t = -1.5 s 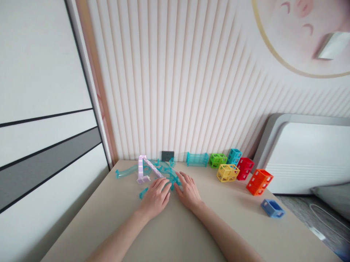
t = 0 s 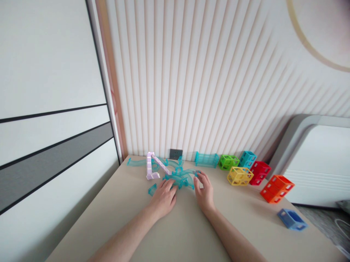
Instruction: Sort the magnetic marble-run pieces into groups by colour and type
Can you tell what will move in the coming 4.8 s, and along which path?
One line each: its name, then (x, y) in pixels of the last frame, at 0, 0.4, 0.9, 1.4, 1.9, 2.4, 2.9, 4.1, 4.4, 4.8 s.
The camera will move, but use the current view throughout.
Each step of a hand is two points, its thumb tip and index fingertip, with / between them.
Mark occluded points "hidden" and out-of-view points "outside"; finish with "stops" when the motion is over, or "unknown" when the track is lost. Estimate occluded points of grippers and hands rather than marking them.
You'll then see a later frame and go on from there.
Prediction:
teal wavy tube half: (187, 173) (191, 175) (175, 181) (176, 185) (172, 186) (171, 185) (170, 185) (183, 171) (177, 175) (173, 179)
teal wavy tube half: (138, 162) (138, 162) (138, 162) (138, 162) (141, 163) (141, 159) (147, 159) (175, 193) (168, 191) (161, 191)
left hand: (174, 194)/(179, 188) (176, 193)/(179, 183) (176, 191)/(176, 174) (175, 194)/(183, 186) (134, 164)/(135, 157) (135, 160)/(133, 153) (141, 150)/(138, 143) (167, 174)/(166, 170) (158, 172)/(158, 169) (154, 170)/(155, 168)
right hand: (196, 177)/(194, 174) (206, 179)/(201, 174) (190, 195)/(188, 188) (185, 197)/(183, 192) (185, 197)/(183, 195) (183, 200)/(181, 196) (182, 200)/(181, 196) (188, 195)/(189, 193) (186, 199)/(187, 196) (184, 201)/(185, 199)

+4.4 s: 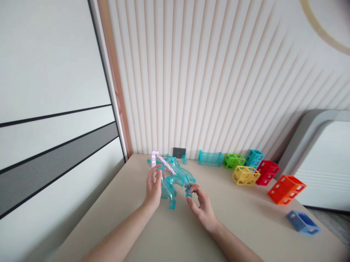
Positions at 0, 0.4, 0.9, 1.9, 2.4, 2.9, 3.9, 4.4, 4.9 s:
teal wavy tube half: (179, 173) (176, 177) (175, 178) (177, 181) (181, 177) (188, 177) (192, 186) (194, 187) (189, 178)
teal wavy tube half: (168, 188) (163, 188) (164, 187) (175, 182) (180, 179) (188, 179) (189, 181) (191, 183) (188, 179)
left hand: (160, 170)/(161, 167) (156, 168)/(158, 166) (158, 169)/(159, 165) (161, 170)/(162, 166) (164, 173)/(167, 166) (174, 181)/(176, 175) (176, 184)/(178, 180) (177, 186)/(179, 181) (170, 177)/(173, 172)
right hand: (188, 197)/(189, 194) (186, 199)/(187, 197) (185, 200)/(187, 198) (191, 192)/(188, 188) (197, 185)/(196, 173) (207, 178)/(201, 178) stops

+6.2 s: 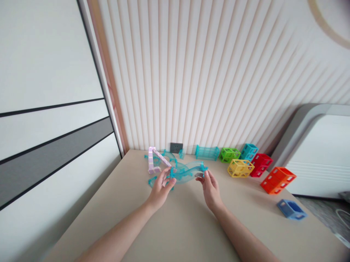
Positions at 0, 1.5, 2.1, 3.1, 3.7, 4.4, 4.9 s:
teal wavy tube half: (188, 172) (206, 164) (208, 166) stops
teal wavy tube half: (188, 175) (206, 166) (208, 167) stops
left hand: (175, 178)/(173, 169) (177, 185)/(179, 175) (181, 192)/(187, 184) (183, 195)/(190, 192) (174, 184)/(180, 173) (173, 184)/(173, 176) (173, 183)/(172, 177)
right hand: (205, 171)/(199, 170) (213, 168)/(208, 164) (215, 168)/(210, 164) (198, 175)/(192, 168) (191, 181)/(183, 171) (191, 182)/(186, 175) (192, 181)/(187, 177)

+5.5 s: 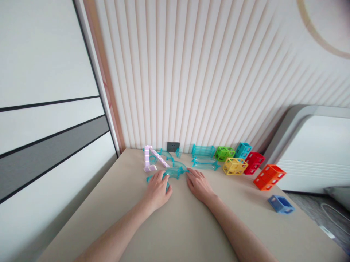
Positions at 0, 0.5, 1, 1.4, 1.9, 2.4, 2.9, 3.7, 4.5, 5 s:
teal curved tube half: (173, 172) (174, 175) (176, 177) (178, 178) (181, 175) (181, 175) (179, 174) (179, 174) (178, 173) (179, 171)
teal curved tube half: (156, 184) (157, 185) (165, 190) (167, 192) stops
left hand: (169, 185)/(170, 179) (170, 184)/(171, 179) (169, 182)/(170, 170) (169, 184)/(170, 169) (169, 184)/(169, 168) (174, 182)/(173, 171) (174, 181)/(171, 174) (173, 180)/(170, 171) stops
right hand: (189, 179)/(185, 174) (189, 178)/(187, 171) (184, 183)/(182, 174) (184, 184)/(184, 178) (188, 178)/(187, 172) (187, 181)/(186, 173) (188, 179)/(185, 170) (186, 183)/(184, 172) (184, 185)/(184, 171) (187, 179)/(192, 162)

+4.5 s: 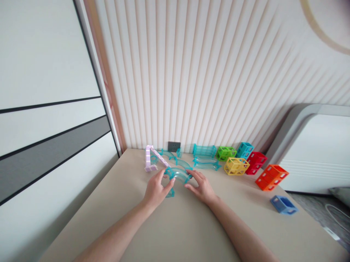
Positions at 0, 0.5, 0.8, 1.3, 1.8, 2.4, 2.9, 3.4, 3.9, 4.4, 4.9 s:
left hand: (173, 178)/(170, 171) (174, 179)/(169, 171) (173, 178)/(168, 172) (172, 176)/(168, 172) (171, 177)/(168, 167) (167, 174)/(169, 173) stops
right hand: (185, 185)/(185, 171) (188, 179)/(193, 162) (187, 179)/(191, 163) (186, 178)/(189, 168) (187, 177)/(188, 168) stops

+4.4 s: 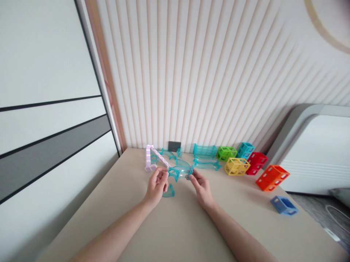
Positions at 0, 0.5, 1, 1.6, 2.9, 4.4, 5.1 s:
teal curved tube half: (181, 170) (181, 171) (180, 170) (179, 169) (170, 160) (170, 161) (179, 176)
teal curved tube half: (168, 192) (168, 192) (168, 192) (168, 192) (168, 192) (175, 195) (192, 172)
left hand: (168, 172)/(167, 173) (169, 172)/(167, 176) (168, 171)/(167, 173) (173, 177)/(167, 169) (163, 168)/(157, 163) (164, 169)/(158, 164) (174, 180)/(170, 174)
right hand: (190, 175)/(187, 169) (190, 175)/(187, 169) (189, 175)/(188, 169) (187, 178)/(190, 169) (180, 187)/(178, 174) (185, 215)/(178, 210) (184, 188)/(184, 180)

